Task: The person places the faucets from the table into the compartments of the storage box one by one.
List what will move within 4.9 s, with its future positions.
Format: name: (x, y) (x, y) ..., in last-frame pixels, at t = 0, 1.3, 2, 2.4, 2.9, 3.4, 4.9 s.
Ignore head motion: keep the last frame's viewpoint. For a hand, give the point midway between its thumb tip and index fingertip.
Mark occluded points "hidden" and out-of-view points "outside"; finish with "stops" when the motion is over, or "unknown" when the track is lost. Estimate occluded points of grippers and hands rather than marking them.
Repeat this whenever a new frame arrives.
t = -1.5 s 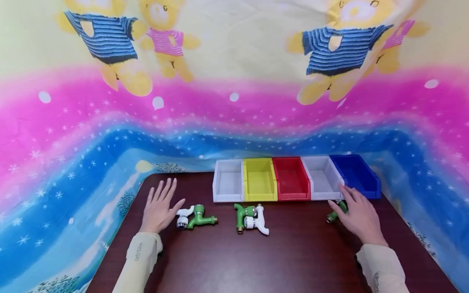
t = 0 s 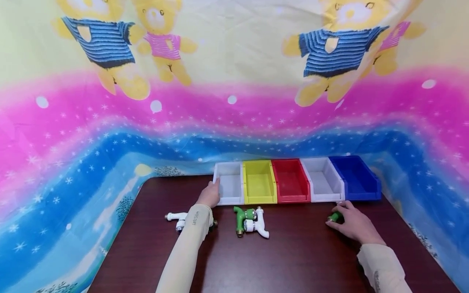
green faucet: (337, 216) (340, 204) (338, 193) (340, 190) (344, 185) (349, 180) (352, 174)
right hand: (333, 220) (335, 209) (335, 199) (337, 195) (342, 190) (347, 183) (352, 179)

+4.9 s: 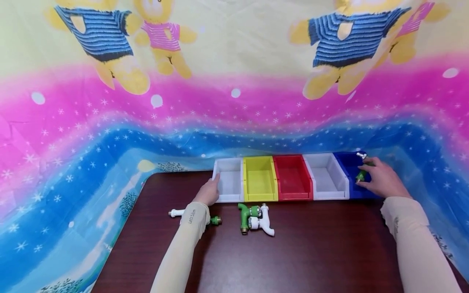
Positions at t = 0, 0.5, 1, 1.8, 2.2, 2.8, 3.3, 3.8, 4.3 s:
green faucet: (362, 171) (359, 172) (357, 175) (356, 175) stops
right hand: (362, 176) (358, 177) (356, 179) stops

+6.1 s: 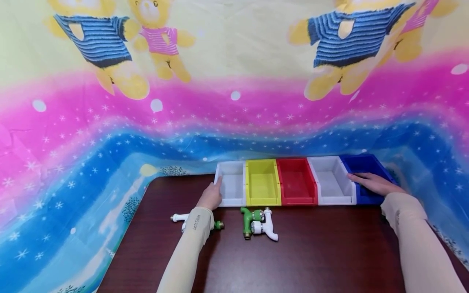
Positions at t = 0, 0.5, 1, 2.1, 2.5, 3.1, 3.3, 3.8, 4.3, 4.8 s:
right hand: (358, 175) (359, 176) (360, 175) (360, 175) (360, 175) (360, 174) (358, 169) (323, 164) (276, 205) (265, 230)

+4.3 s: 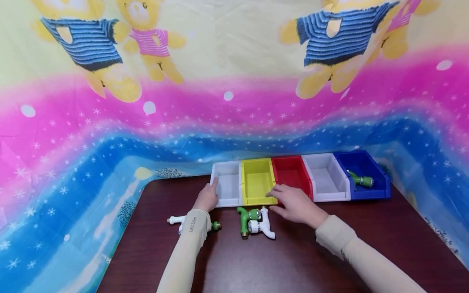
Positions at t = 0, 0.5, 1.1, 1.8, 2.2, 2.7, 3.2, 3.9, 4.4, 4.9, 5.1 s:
white faucet: (263, 225) (263, 225) (260, 226) (260, 228) (261, 227) (262, 224) (262, 217) (261, 203) (262, 200) (263, 197) (264, 195)
right hand: (272, 203) (262, 229) (261, 231) (258, 229) (257, 227) (258, 224) (260, 213) (262, 205) (263, 206) (264, 197) (264, 192)

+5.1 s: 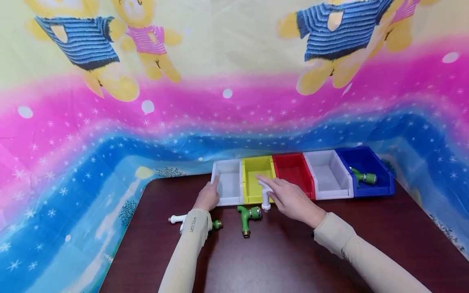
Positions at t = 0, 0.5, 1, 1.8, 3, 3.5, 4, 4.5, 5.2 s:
white faucet: (265, 194) (267, 190) (270, 189) (283, 183) (312, 170) (320, 167) (321, 169) stops
right hand: (265, 191) (270, 196) (271, 190) (284, 180) (314, 167) (323, 165) (324, 166) (326, 168) (325, 170)

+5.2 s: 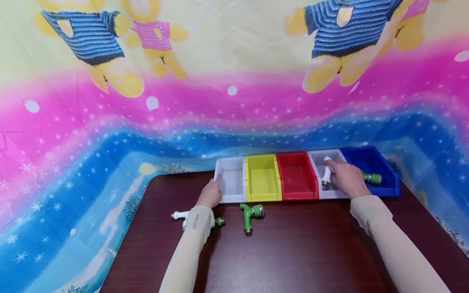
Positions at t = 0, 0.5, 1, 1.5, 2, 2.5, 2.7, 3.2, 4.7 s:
white faucet: (327, 171) (326, 174) (325, 176) (324, 177) stops
right hand: (330, 170) (329, 171) (327, 174) (327, 175) (327, 177) stops

